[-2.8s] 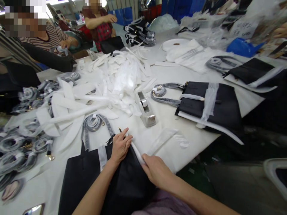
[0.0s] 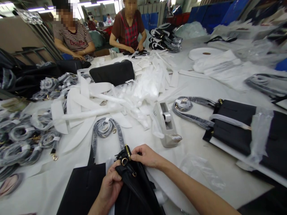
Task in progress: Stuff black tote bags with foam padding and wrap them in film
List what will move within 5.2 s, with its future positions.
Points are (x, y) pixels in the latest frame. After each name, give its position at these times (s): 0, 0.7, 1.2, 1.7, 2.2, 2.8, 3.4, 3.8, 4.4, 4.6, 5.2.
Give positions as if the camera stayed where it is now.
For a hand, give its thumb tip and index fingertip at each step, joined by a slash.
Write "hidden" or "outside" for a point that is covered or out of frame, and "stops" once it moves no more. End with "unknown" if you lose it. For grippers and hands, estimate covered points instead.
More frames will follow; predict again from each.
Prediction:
black tote bag with wrapped handles: (110, 194) (114, 199) (113, 196) (113, 198) (113, 195) (111, 197) (113, 201) outside (117, 214) outside outside
white foam strip: (165, 186) (165, 186) (165, 186) (165, 186) (165, 186) (165, 186) (165, 186) (221, 179) (214, 207) (212, 208) (198, 205)
left hand: (121, 175)/(121, 169) (129, 174)/(127, 167) (126, 176)/(124, 168) (126, 177)/(123, 170) (127, 176)/(124, 168) (126, 166)/(123, 155) (143, 168)/(145, 166) (146, 169)/(146, 166) (137, 172)/(140, 168) (141, 177)/(145, 173) (137, 174)/(141, 173)
right hand: (132, 157)/(134, 160) (132, 159)/(134, 162) (135, 166)/(131, 161) (135, 164)/(131, 160) (131, 159)/(134, 162) (141, 162)/(138, 145) (137, 175)/(138, 174) (188, 170)/(190, 155) (205, 191)/(201, 179) (205, 198)/(206, 192) (191, 208)/(181, 192)

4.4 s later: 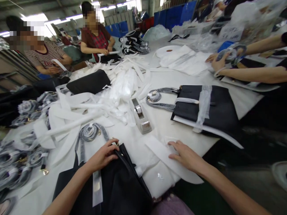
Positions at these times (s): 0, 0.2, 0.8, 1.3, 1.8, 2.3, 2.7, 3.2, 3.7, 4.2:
black tote bag with wrapped handles: (103, 188) (104, 189) (102, 189) (100, 193) (96, 196) (96, 190) (98, 184) (98, 181) (99, 180) (100, 182)
white foam strip: (171, 160) (171, 162) (147, 155) (136, 165) (136, 169) (134, 172) (135, 172) (135, 175) (136, 175) (135, 173)
left hand: (117, 156)/(120, 152) (120, 158)/(124, 154) (117, 156)/(121, 155) (116, 156)/(120, 155) (120, 158)/(123, 158) (116, 164)/(131, 159) (115, 156)/(119, 151) (116, 152)/(118, 151) (116, 150)/(118, 149) (120, 147)/(116, 139)
right hand: (171, 154)/(169, 147) (171, 159)/(173, 155) (150, 162)/(147, 157) (144, 181)/(148, 185) (144, 190)/(145, 198) (140, 179)/(146, 186) (129, 154)/(129, 155) (125, 153)/(126, 158) (125, 149)/(127, 152) (126, 150)/(126, 156)

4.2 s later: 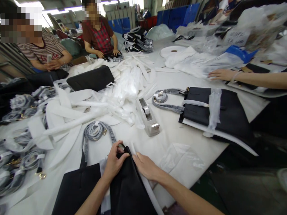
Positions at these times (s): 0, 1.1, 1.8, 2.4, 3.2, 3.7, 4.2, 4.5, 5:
black tote bag with wrapped handles: (107, 192) (104, 192) (104, 190) (107, 190) (99, 201) (101, 201) (102, 194) stops
white foam strip: (146, 182) (147, 188) (150, 188) (152, 188) (151, 190) (150, 189) (147, 187) (145, 184) (147, 189)
left hand: (126, 152)/(123, 142) (123, 157)/(124, 158) (121, 155)/(124, 160) (138, 183)/(134, 166) (137, 183)/(133, 166) (137, 183)/(133, 166) (131, 177)/(126, 164) (125, 159)/(127, 160) (121, 165)/(124, 159)

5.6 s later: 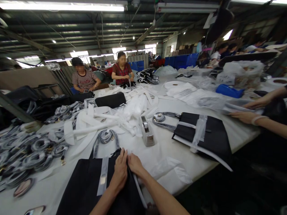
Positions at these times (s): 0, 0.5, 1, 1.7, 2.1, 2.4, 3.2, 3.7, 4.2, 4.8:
black tote bag with wrapped handles: (102, 185) (99, 194) (100, 195) (102, 193) (91, 199) (90, 205) (92, 196) stops
white foam strip: (137, 184) (137, 182) (134, 179) (132, 169) hidden hidden hidden hidden hidden hidden
translucent film strip: (170, 167) (170, 167) (170, 167) (170, 167) (170, 167) (170, 167) (158, 159) (145, 151) (111, 176) (121, 179)
left hand: (124, 163)/(126, 152) (123, 164)/(131, 157) (124, 164)/(132, 162) (125, 158)/(128, 156) (127, 165)/(130, 153) (138, 199)/(129, 175) (138, 197)/(134, 175) (138, 198)/(133, 175) unknown
right hand: (128, 156)/(127, 158) (141, 186)/(140, 192) (141, 194)/(138, 198) (131, 183)/(131, 172) (125, 180)/(125, 167) (133, 179)/(129, 169) (151, 154)/(153, 156) (127, 158)/(135, 163) (87, 186)/(95, 196) (83, 196)/(90, 201)

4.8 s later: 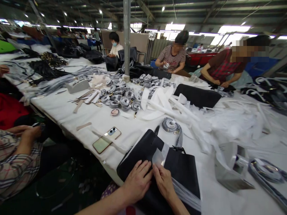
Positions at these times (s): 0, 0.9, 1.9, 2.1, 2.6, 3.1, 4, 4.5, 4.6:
translucent film strip: (173, 180) (174, 183) (172, 181) (171, 180) (163, 174) (165, 173) (155, 174) (155, 173) (156, 176)
left hand: (149, 181)/(155, 169) (128, 135)/(126, 133) (125, 129)/(128, 125) (146, 145)/(149, 141) (157, 168)/(164, 162) (159, 173)/(165, 166) (161, 188)/(175, 186) (176, 209)/(188, 198) (177, 209)/(189, 198)
right hand: (152, 164)/(152, 171) (154, 163)/(157, 173) (147, 170)/(146, 160) (148, 171)/(146, 161) (147, 174)/(147, 162) (162, 167)/(160, 159) (189, 195)/(184, 183) (188, 197)/(184, 185) (201, 196)/(197, 185)

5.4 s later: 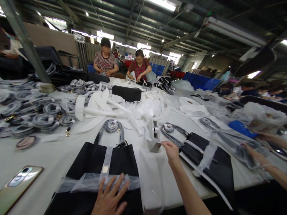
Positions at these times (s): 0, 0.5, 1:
piece of clear tape: (159, 143) (163, 160) (124, 178)
right hand: (162, 141)/(161, 144) (163, 156)/(163, 162) (127, 179)/(131, 186)

